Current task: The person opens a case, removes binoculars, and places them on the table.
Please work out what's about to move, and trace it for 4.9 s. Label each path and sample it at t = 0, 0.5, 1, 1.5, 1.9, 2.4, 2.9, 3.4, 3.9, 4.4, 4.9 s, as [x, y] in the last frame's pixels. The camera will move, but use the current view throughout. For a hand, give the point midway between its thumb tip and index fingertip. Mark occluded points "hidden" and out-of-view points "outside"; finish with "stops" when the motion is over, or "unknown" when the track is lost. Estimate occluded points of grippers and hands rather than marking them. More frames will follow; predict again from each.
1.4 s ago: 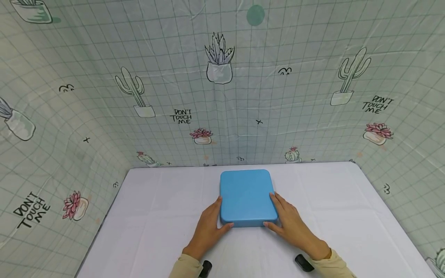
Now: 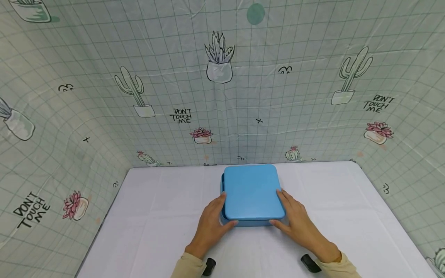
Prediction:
blue square case lid: [254, 191] [263, 192] [275, 193] [284, 193] [291, 195] [298, 195] [304, 197] [312, 199] [315, 203] [316, 206] [316, 209]
left hand: [233, 205] [242, 206] [252, 204] [262, 205] [269, 205] [276, 206] [282, 207] [290, 209] [295, 213] [298, 216] [301, 220]
right hand: [274, 204] [284, 206] [295, 207] [304, 209] [311, 210] [318, 211] [324, 213] [333, 214] [337, 218] [337, 220] [338, 222]

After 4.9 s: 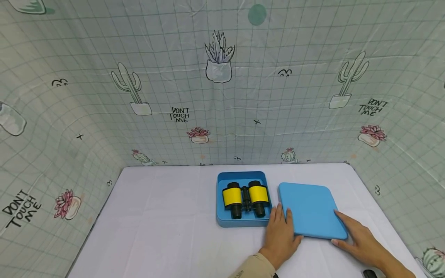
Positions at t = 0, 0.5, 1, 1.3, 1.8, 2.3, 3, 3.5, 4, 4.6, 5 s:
left hand: [296, 220] [297, 226] [296, 225] [285, 219] [256, 209] [236, 209] [227, 209] stops
right hand: [332, 222] [333, 224] [330, 222] [321, 215] [300, 210] [279, 205] [265, 205] [256, 198] [251, 198] [246, 198] [245, 199]

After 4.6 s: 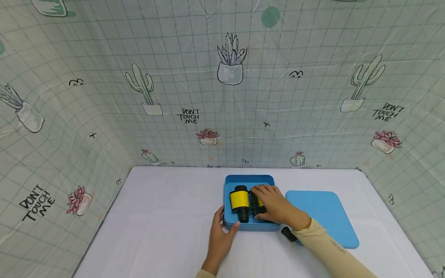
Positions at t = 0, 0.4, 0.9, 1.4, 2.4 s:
yellow and black binoculars: [253, 203] [253, 203] [253, 203] [253, 202] [249, 195]

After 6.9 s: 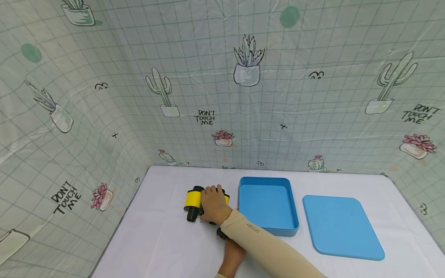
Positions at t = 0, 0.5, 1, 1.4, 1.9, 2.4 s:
right hand: [204, 204] [204, 202] [220, 197] [240, 198] [270, 198] [292, 202]

